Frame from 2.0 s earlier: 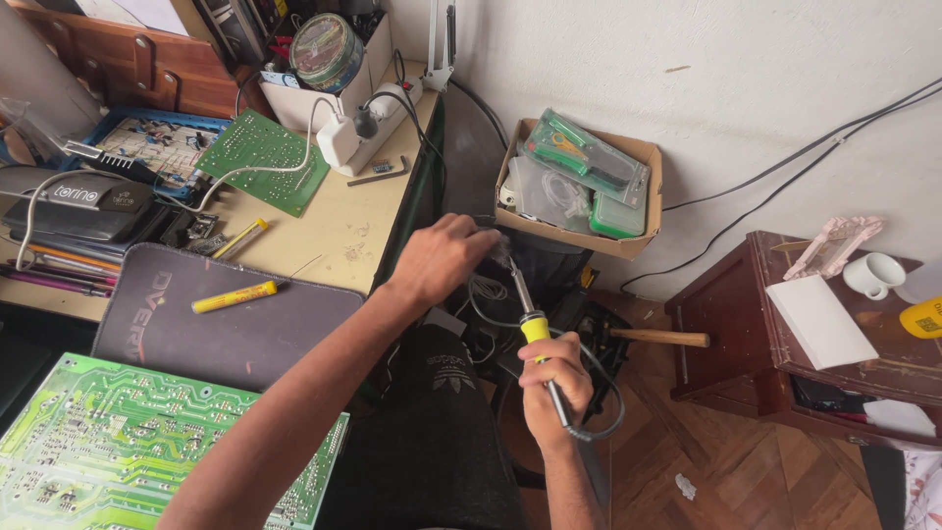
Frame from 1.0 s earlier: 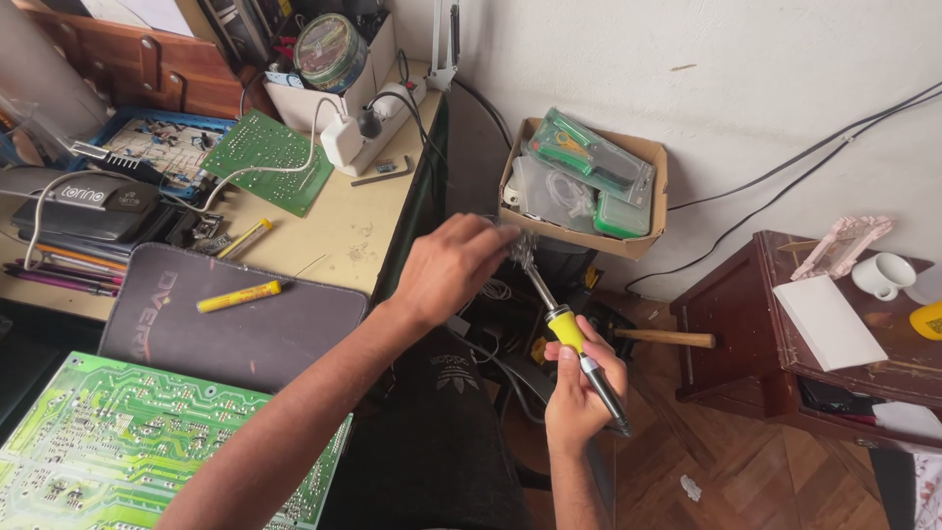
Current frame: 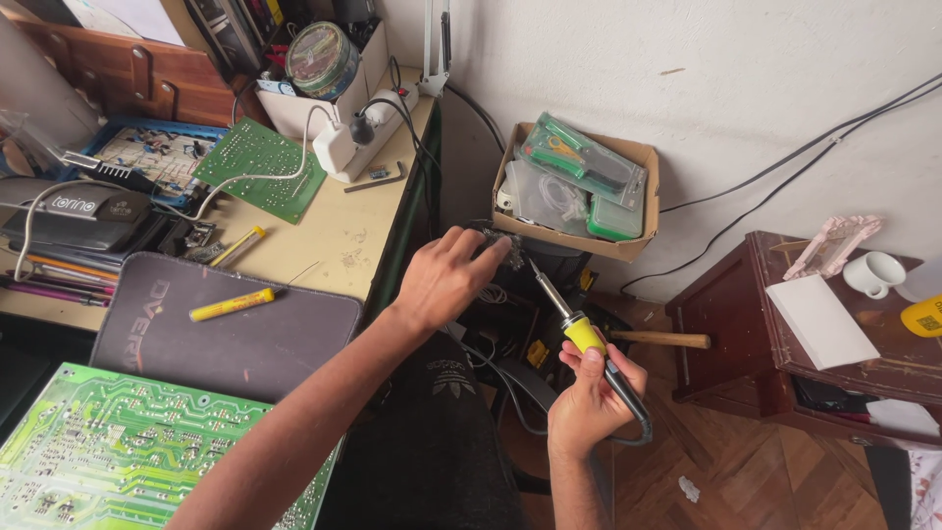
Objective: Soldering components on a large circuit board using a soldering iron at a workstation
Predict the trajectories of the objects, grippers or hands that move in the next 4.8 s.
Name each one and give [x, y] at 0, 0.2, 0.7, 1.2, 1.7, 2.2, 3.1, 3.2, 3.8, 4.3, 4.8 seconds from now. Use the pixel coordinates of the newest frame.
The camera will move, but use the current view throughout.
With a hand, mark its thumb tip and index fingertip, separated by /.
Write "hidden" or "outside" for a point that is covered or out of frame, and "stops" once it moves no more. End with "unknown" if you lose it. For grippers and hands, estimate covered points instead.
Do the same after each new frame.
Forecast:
yellow-handled soldering iron: [583, 334] [584, 338] [589, 348] [592, 350] [578, 348] [577, 347] [582, 341] [585, 341] [550, 332] [448, 374] [386, 376]
steel wool ball: [508, 249] [531, 274] [543, 276] [537, 266] [517, 258] [499, 247] [508, 253] [501, 249] [368, 222] [371, 237] [371, 237]
left hand: [490, 257]/[508, 242] [501, 280]/[530, 263] [509, 280]/[538, 272] [510, 274]/[533, 263] [492, 265]/[512, 252] [482, 254]/[494, 243] [483, 261]/[508, 248] [479, 255]/[493, 242] [370, 243]/[350, 217] [179, 390]/[174, 359] [160, 450]/[163, 426]
right hand: [594, 352]/[609, 352] [599, 352]/[609, 355] [613, 357]/[613, 370] [621, 357]/[616, 373] [588, 362]/[601, 370] [597, 357]/[600, 362] [606, 345]/[603, 359] [609, 345]/[606, 358] [562, 342]/[572, 344] [455, 382]/[471, 371] [388, 378]/[403, 353]

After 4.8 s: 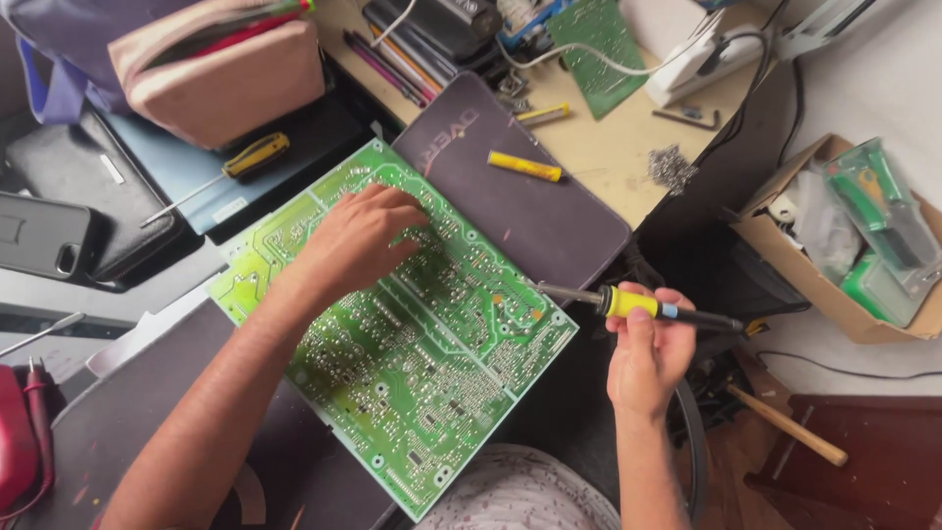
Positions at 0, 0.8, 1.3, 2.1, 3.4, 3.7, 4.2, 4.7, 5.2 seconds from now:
yellow-handled soldering iron: [630, 305] [596, 296] [595, 298] [602, 299] [665, 300] [686, 304] [720, 302] [633, 242] [595, 247]
yellow solder wire tube: [525, 166] [525, 166] [525, 166] [525, 166] [525, 166] [544, 169] [534, 177] hidden hidden
left hand: [417, 248]/[425, 230] [412, 251]/[417, 231] [411, 250]/[417, 231] [410, 250]/[416, 231] [457, 233]/[460, 217] [545, 192]/[544, 168] [533, 186]/[533, 188] [523, 281]/[510, 279] [526, 303]/[509, 302]
right hand: [635, 308]/[659, 295] [603, 296]/[626, 287] [602, 297]/[625, 288] [608, 298]/[633, 289] [679, 302]/[695, 300] [705, 308]/[717, 308] [718, 320]/[740, 325] [575, 281]/[589, 263] [550, 298]/[554, 284]

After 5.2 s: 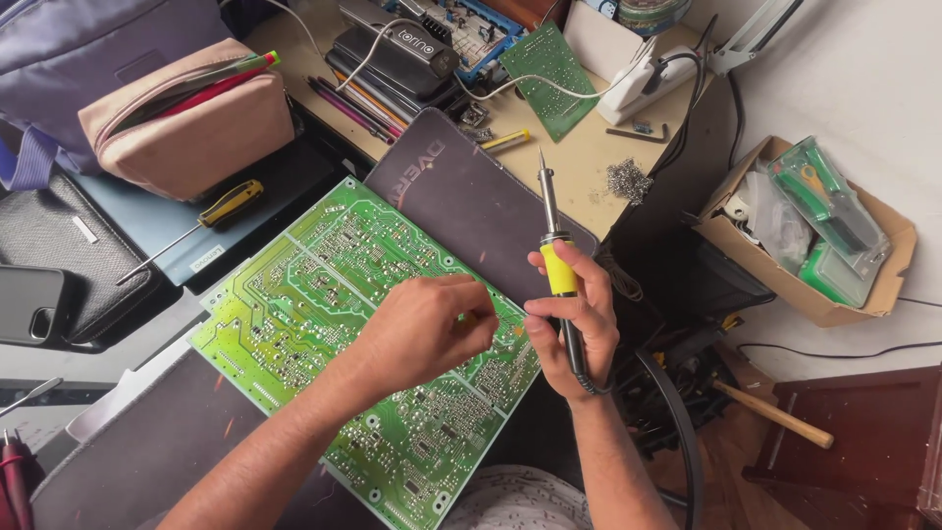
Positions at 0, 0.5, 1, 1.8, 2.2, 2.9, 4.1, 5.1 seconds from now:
yellow-handled soldering iron: [558, 266] [587, 271] [594, 269] [618, 284] [593, 285] [600, 281] [583, 286] [581, 287]
left hand: [500, 326]/[484, 326] [506, 338]/[490, 337] [476, 347]/[456, 355] [428, 292]/[426, 297] [452, 306]/[431, 315] [447, 305]/[458, 281] [455, 303]/[433, 316] [456, 306]/[435, 318]
right hand: [522, 319]/[524, 305] [533, 313]/[532, 311] [542, 308]/[541, 308] [623, 297]/[639, 289] [597, 289]/[619, 266] [605, 282]/[627, 260] [585, 288]/[608, 262] [582, 287]/[605, 263]

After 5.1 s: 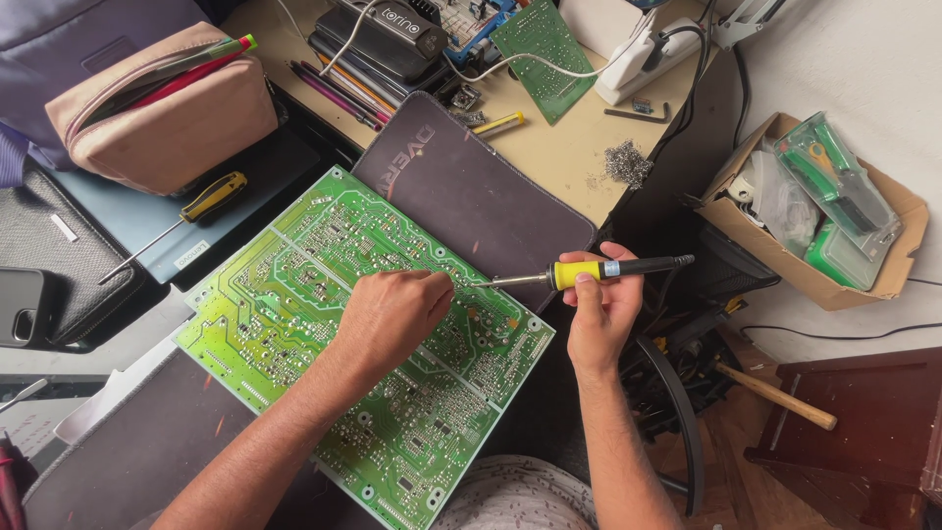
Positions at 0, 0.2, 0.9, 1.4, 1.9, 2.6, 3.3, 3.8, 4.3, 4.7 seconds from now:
left hand: [450, 296]/[428, 309] [449, 296]/[428, 307] [450, 295]/[429, 308] [449, 294]/[429, 307] [447, 291]/[425, 307] [438, 287]/[418, 303] stops

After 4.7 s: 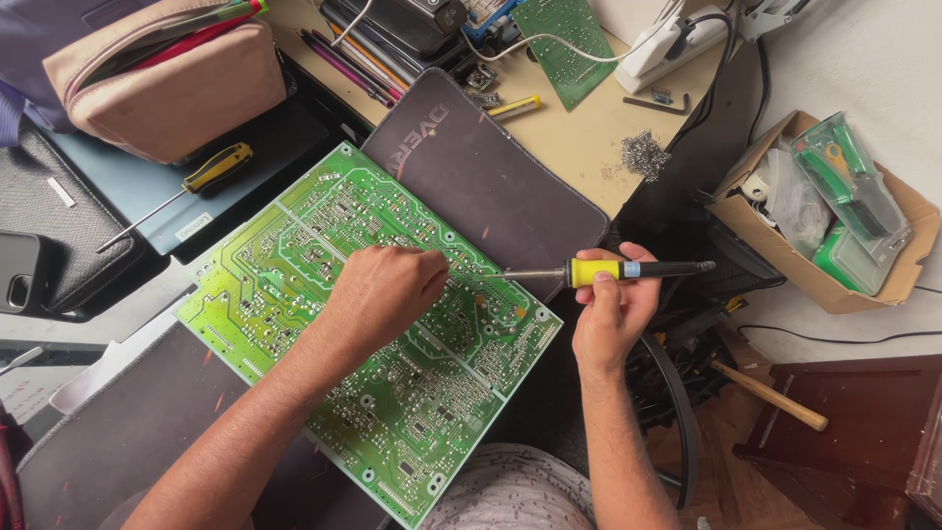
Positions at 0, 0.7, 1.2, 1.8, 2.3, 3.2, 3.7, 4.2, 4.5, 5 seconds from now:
yellow-handled soldering iron: [596, 271] [596, 281] [597, 279] [623, 276] [653, 287] [606, 297] [593, 292] stops
yellow solder wire tube: hidden hidden hidden hidden [537, 164] [572, 150] stops
large green circuit board: [369, 324] [369, 324] [369, 324] [369, 324] [369, 324] [369, 324] [369, 324] [375, 334] [374, 332] [297, 322]
left hand: [443, 276]/[423, 289] [363, 267]/[362, 261] [226, 201]/[228, 195] [407, 152]/[405, 142] [524, 91]/[532, 81] [289, 195]/[271, 173] [204, 310]/[171, 325] [303, 387]/[284, 367] [294, 370]/[282, 346] [172, 330]/[136, 255]
right hand: [599, 274]/[624, 251] [604, 281]/[631, 258] [606, 283]/[626, 262] [637, 275]/[658, 260] [667, 287]/[684, 275] [622, 299]/[634, 292] [608, 298]/[618, 287] [603, 294]/[609, 286] [602, 293]/[607, 286] [611, 285]/[614, 277]

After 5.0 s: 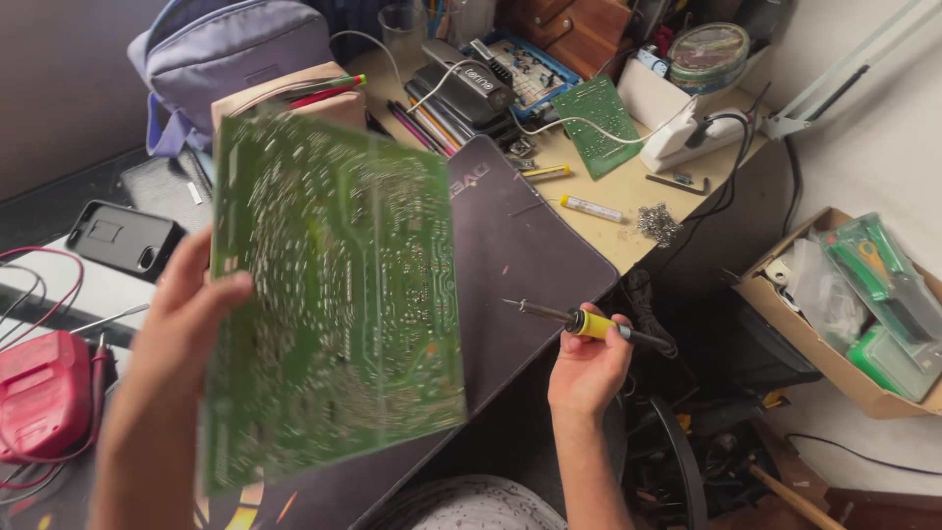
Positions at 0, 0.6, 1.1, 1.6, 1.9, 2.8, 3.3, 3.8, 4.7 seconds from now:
yellow-handled soldering iron: [592, 324] [539, 315] [511, 301] [544, 310] [548, 310] [579, 312] [604, 314] [579, 305] [552, 289]
large green circuit board: [336, 294] [354, 234] [344, 229] [340, 214] [344, 226] [358, 239] [376, 204] [466, 173] [453, 164]
left hand: [248, 281]/[238, 227] [331, 157]/[346, 141] [251, 203]/[307, 141] [129, 183]/[269, 144] [127, 223]/[250, 161] [187, 220]/[223, 214] [236, 171]/[255, 157] [349, 117]/[356, 100] [350, 126]/[353, 107]
right hand: [611, 326]/[615, 320] [558, 311]/[559, 303] [525, 299]/[532, 292] [558, 310]/[567, 301] [564, 310]/[570, 302] [596, 314]/[601, 307] [623, 316]/[626, 311] [597, 307]/[604, 303] [563, 297]/[575, 286]

